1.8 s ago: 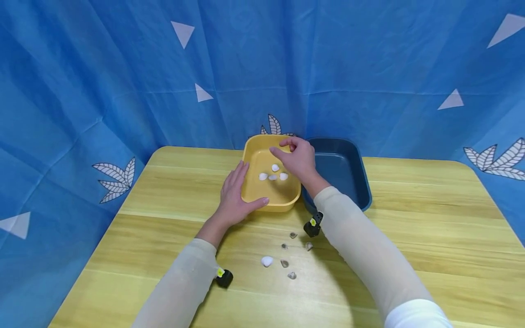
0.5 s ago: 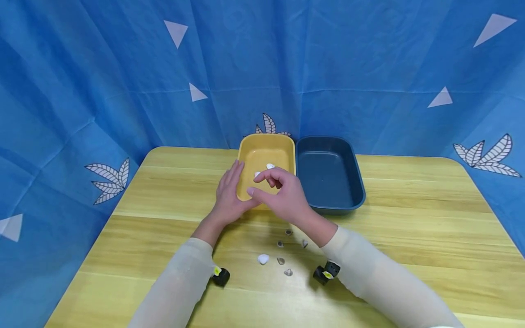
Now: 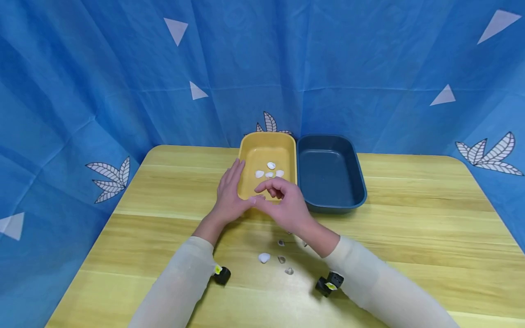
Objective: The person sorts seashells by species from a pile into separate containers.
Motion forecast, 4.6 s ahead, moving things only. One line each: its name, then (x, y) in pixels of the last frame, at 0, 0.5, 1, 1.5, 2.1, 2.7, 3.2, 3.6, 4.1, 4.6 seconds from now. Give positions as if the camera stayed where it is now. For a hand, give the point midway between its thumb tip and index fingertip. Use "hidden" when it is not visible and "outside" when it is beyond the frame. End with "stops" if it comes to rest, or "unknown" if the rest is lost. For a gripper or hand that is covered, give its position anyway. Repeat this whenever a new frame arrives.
white clam shell: (264, 257) (264, 257) (264, 257) (264, 257) (265, 258) (264, 249) (268, 218) (271, 189) (266, 171) (265, 167)
right hand: (257, 196) (260, 215) (262, 232) (263, 248) (265, 260) (265, 251) (270, 220) (273, 191) (269, 174) (267, 168)

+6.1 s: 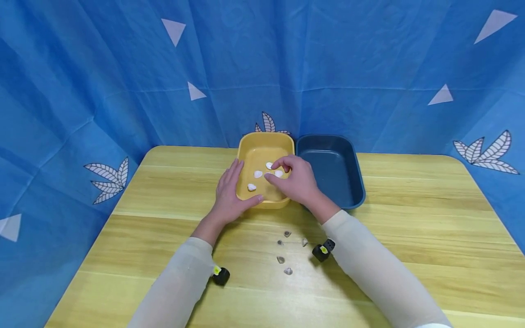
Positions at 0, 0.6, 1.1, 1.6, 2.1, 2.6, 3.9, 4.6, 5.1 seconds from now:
small brown conch shell: (287, 233) (287, 233) (287, 233) (287, 233) (287, 233) (286, 234) (282, 221) (294, 180) (302, 164)
right hand: (272, 173) (281, 194) (287, 220) (288, 233) (289, 234) (289, 235) (284, 222) (296, 181) (305, 165)

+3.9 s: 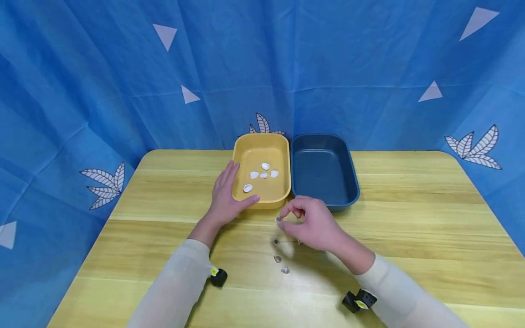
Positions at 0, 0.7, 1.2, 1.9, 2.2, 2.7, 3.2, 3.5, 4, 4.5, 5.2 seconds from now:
small brown conch shell: (279, 219) (289, 178) (296, 162) (304, 156) (304, 162) (303, 174) stops
right hand: (281, 220) (291, 180) (299, 164) (307, 157) (307, 158) (308, 160) (306, 178) (305, 197) (304, 223) (303, 235) (304, 238)

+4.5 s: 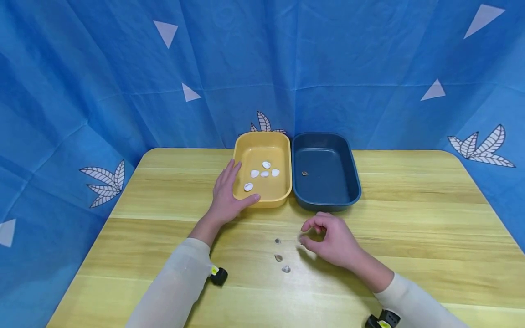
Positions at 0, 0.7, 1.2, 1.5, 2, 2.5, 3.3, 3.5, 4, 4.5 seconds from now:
cream pointed conch shell: (301, 239) (302, 237) (301, 238) (301, 239) (301, 236) (304, 224) (318, 166) (319, 160) stops
right hand: (304, 235) (304, 237) (303, 238) (302, 238) (302, 237) (307, 225) (321, 168) (321, 160) stops

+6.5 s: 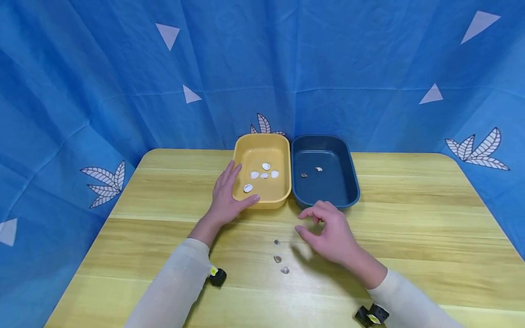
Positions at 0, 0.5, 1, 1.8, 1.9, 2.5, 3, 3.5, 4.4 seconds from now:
pale rounded conch shell: (285, 270) (285, 270) (284, 269) (291, 259) (292, 256) (293, 257) (293, 261) (292, 261) (303, 212)
right hand: (300, 223) (286, 259) (287, 268) (293, 261) (295, 258) (295, 255) (297, 260) (294, 260) (305, 213)

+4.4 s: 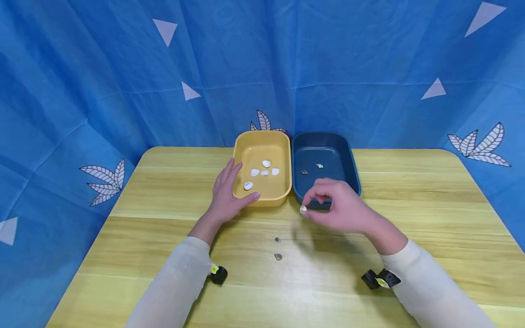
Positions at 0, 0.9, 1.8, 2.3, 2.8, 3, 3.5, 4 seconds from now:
pale rounded conch shell: (303, 209) (323, 159) (318, 156) (307, 162) stops
right hand: (306, 210) (325, 161) (321, 159) (321, 159) (321, 162) (319, 167) (308, 191) (293, 224)

